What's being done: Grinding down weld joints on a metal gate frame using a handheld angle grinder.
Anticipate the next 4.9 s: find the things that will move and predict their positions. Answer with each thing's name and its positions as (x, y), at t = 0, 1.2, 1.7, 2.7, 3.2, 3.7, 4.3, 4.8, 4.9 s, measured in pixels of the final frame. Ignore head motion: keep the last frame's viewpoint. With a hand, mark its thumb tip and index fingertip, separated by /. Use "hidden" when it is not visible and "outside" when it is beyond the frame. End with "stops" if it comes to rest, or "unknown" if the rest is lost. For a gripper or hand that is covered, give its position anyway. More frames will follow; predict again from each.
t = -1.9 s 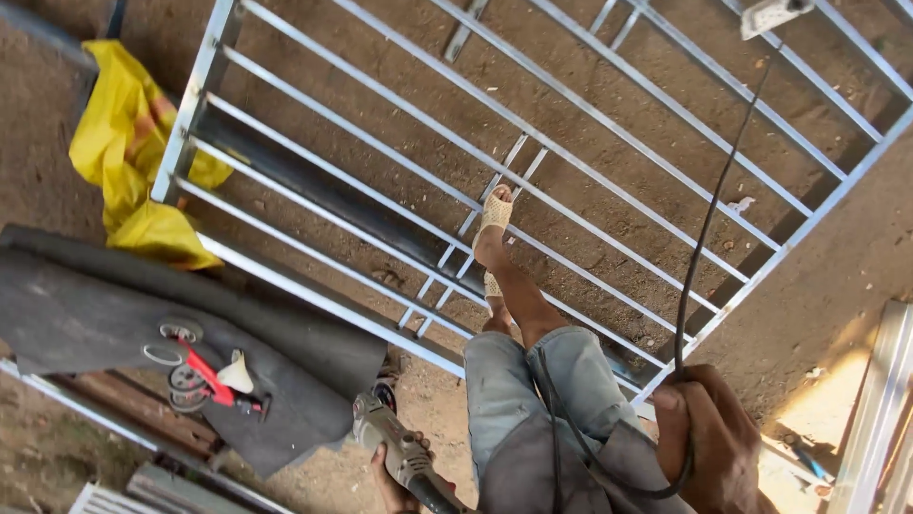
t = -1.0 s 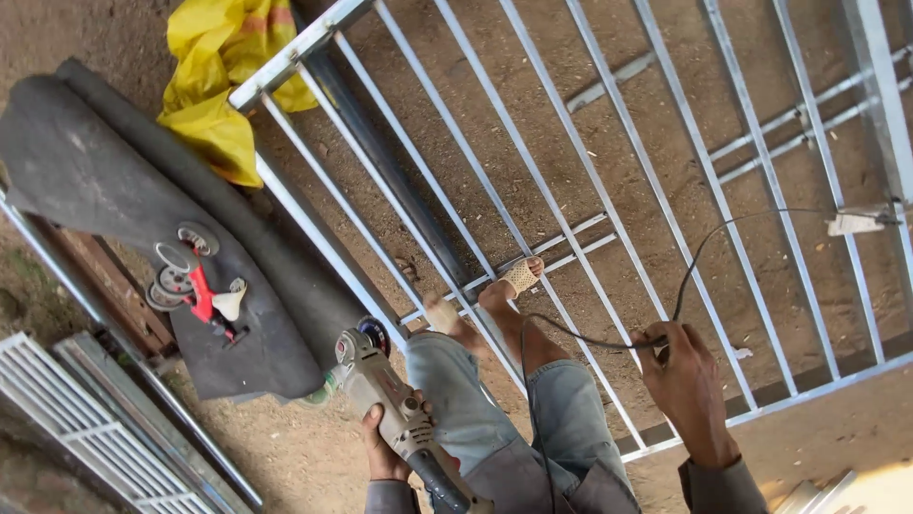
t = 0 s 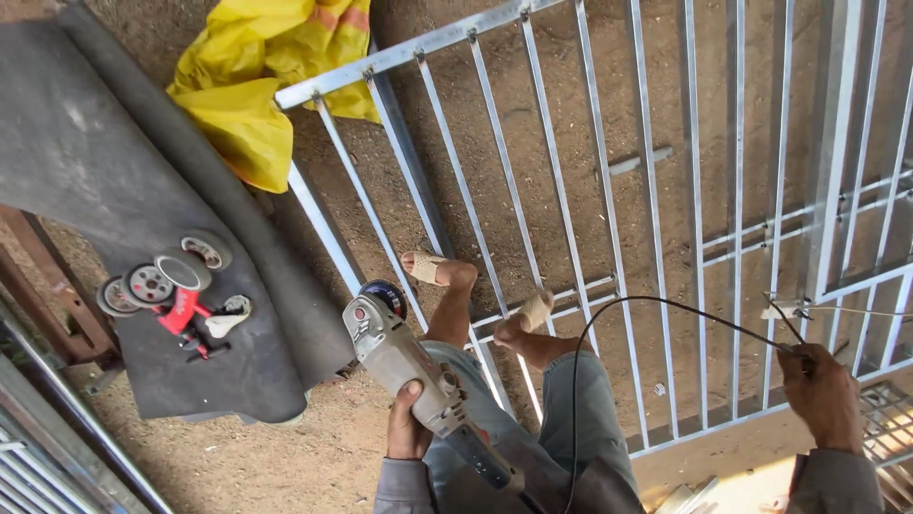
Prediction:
grey angle grinder: (408, 368) (354, 102) (428, 56) (547, 163) (492, 153) (415, 138) (363, 145) (296, 125) (291, 124)
yellow woven sack: (264, 79) (264, 79) (232, 105) (286, 63) (277, 44) (189, 67) (181, 97) hidden hidden
black power cord: (671, 303) (385, 148) stops
left hand: (416, 385)/(427, 358) (359, 123)/(375, 112) (313, 64)/(311, 83) (254, 131)/(238, 102) (262, 61)/(220, 25) (165, 54)/(163, 49) (277, 154)/(318, 150) (290, 129)/(306, 128) (289, 128)/(303, 127)
right hand: (781, 351)/(786, 348) (483, 209)/(489, 187) (417, 131)/(429, 126) (570, 225)/(575, 227) unknown

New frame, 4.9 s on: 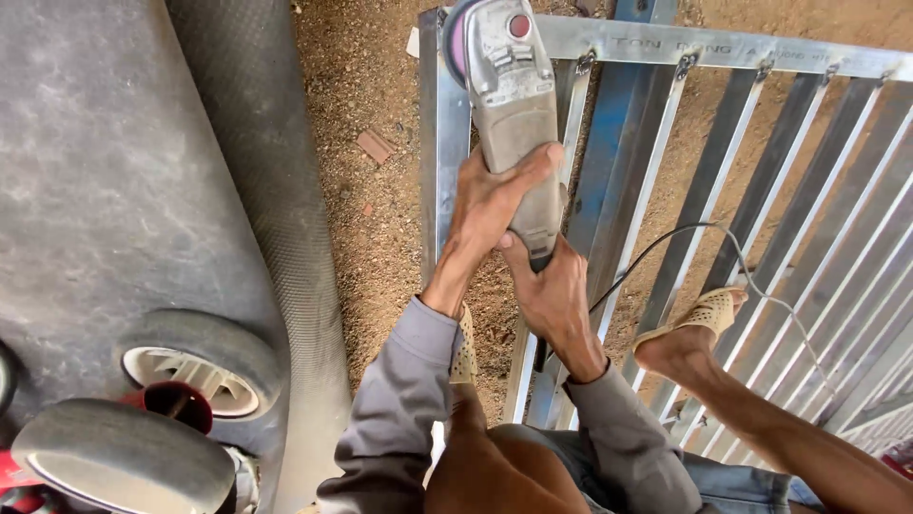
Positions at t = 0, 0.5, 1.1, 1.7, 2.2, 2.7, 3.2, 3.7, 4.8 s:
grey angle grinder: (516, 126) (523, 132) (528, 141) (542, 153) (533, 148) (541, 146) (532, 141) (522, 137) (522, 123)
left hand: (571, 151)/(532, 141) (549, 168)/(530, 159) (554, 166)/(539, 176) (568, 195)/(552, 181) (559, 189)/(543, 172) (562, 196)/(548, 180) (556, 189)/(544, 177) (550, 174)/(530, 192) (545, 152)/(540, 155)
right hand: (505, 237)/(516, 262) (501, 236)/(518, 268) (500, 249)/(529, 278) (513, 256)/(524, 287) (505, 259)/(524, 286) (518, 253)/(531, 283) (506, 245)/(524, 285) (500, 253)/(525, 285) (499, 240)/(529, 277)

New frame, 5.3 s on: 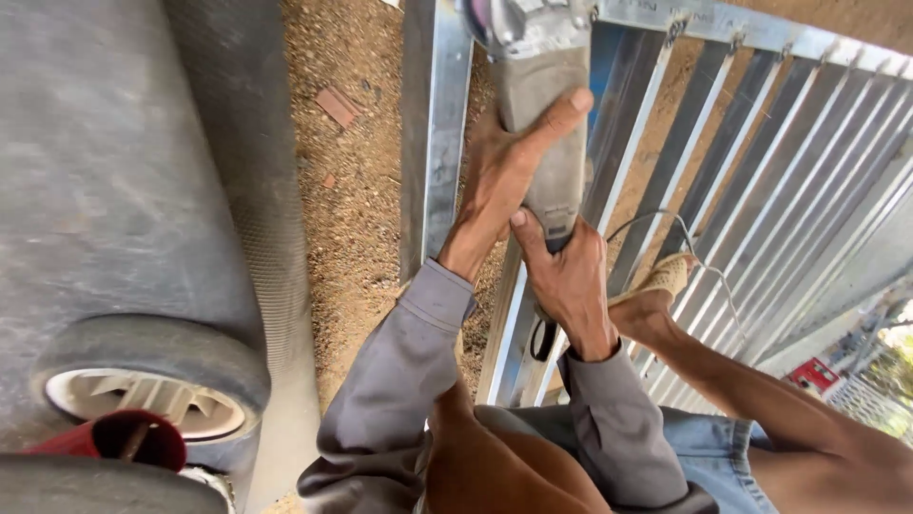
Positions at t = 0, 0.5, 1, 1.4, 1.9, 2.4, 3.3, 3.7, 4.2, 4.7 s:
grey angle grinder: (544, 89) (543, 101) (548, 100) (550, 96) (534, 90) (538, 72) (546, 64) (541, 68) (557, 62) (588, 66)
left hand: (576, 108)/(560, 92) (572, 124)/(564, 108) (574, 120)/(574, 104) (576, 114)/(578, 104) (562, 110)/(562, 100) (565, 91)/(566, 79) (572, 59)/(570, 55) (568, 69)/(576, 66) (577, 71)/(583, 54) (614, 92)/(619, 52)
right hand: (517, 215)/(540, 252) (521, 227)/(541, 252) (521, 226)/(539, 243) (523, 225)/(542, 251) (511, 218)/(536, 246) (506, 210)/(529, 227) (516, 191)/(538, 197) (515, 193)/(538, 206) (534, 192)/(564, 208) (583, 177)/(624, 168)

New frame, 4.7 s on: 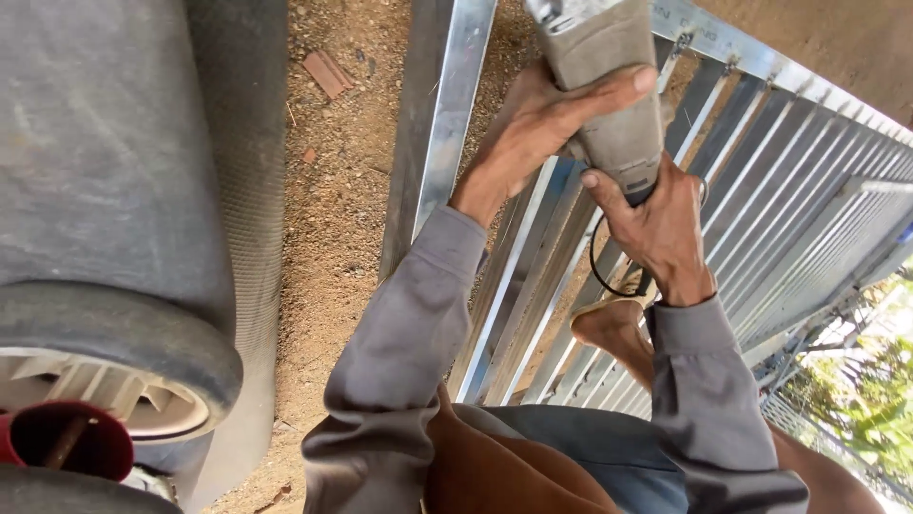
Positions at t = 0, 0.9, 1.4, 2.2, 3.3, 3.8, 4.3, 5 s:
grey angle grinder: (605, 64) (603, 72) (603, 78) (605, 66) (599, 53) (600, 46) (596, 37) (587, 52)
left hand: (642, 90)/(637, 54) (632, 106)/(631, 68) (630, 114)/(624, 74) (629, 99)/(633, 60) (623, 85)/(626, 59) (619, 68)/(627, 55) (618, 57)/(629, 36) (618, 78)/(622, 53)
right hand: (585, 179)/(621, 174) (591, 187)/(635, 184) (593, 199)/(628, 180) (592, 190)/(636, 175) (585, 174)/(632, 165) (585, 168)/(629, 142) (583, 169)/(624, 131) (580, 182)/(621, 160)

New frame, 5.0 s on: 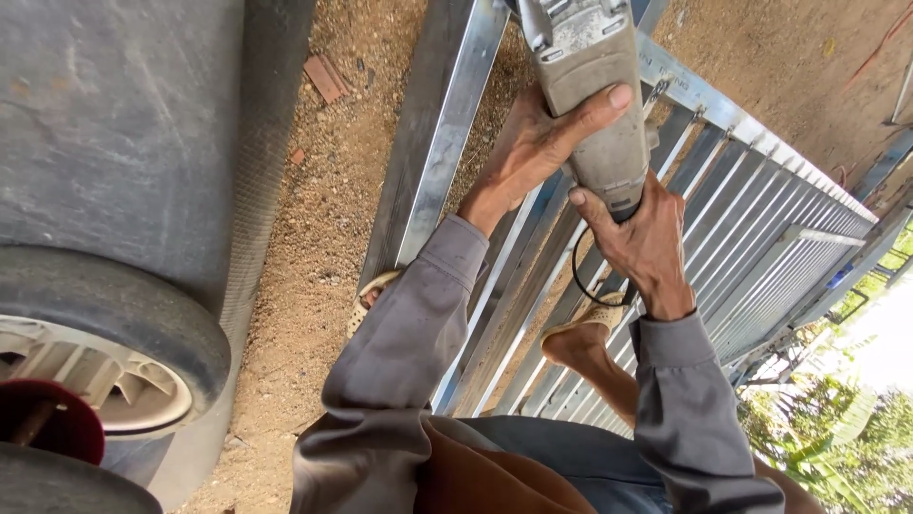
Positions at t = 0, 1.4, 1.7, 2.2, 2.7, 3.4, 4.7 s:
grey angle grinder: (588, 79) (563, 100) (569, 91) (568, 99) (571, 85) (560, 106) (569, 97)
left hand: (620, 103)/(620, 83) (589, 134)/(567, 141) (595, 123)/(572, 135) (592, 134)/(565, 144) (595, 112)/(562, 137) (599, 136)/(554, 158) (598, 132)/(558, 147)
right hand: (572, 199)/(608, 183) (520, 227)/(528, 251) (524, 219)/(531, 252) (523, 222)/(518, 261) (527, 212)/(524, 247) (520, 229)/(515, 262) (530, 224)/(537, 259)

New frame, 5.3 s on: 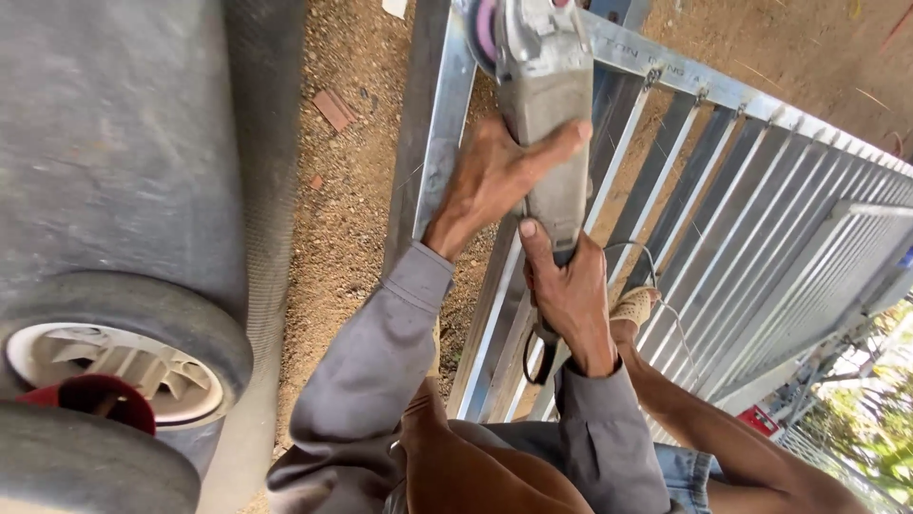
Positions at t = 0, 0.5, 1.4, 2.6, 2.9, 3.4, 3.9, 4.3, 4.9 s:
grey angle grinder: (548, 109) (547, 118) (589, 83) (575, 75) (572, 89) (583, 94) (551, 108) (575, 96) (601, 165)
left hand: (576, 121)/(553, 148) (572, 159)/(548, 166) (613, 112)/(598, 91) (615, 83)/(568, 50) (614, 99)/(577, 72) (624, 114)/(596, 105) (598, 132)/(574, 100) (617, 96)/(579, 66) (646, 206)/(590, 173)
right hand: (530, 221)/(531, 266) (518, 232)/(523, 266) (574, 194)/(585, 192) (579, 169)/(592, 163) (575, 181)/(592, 181) (584, 189)/(594, 191) (569, 203)/(577, 165) (570, 178)/(585, 186) (563, 243)/(556, 244)

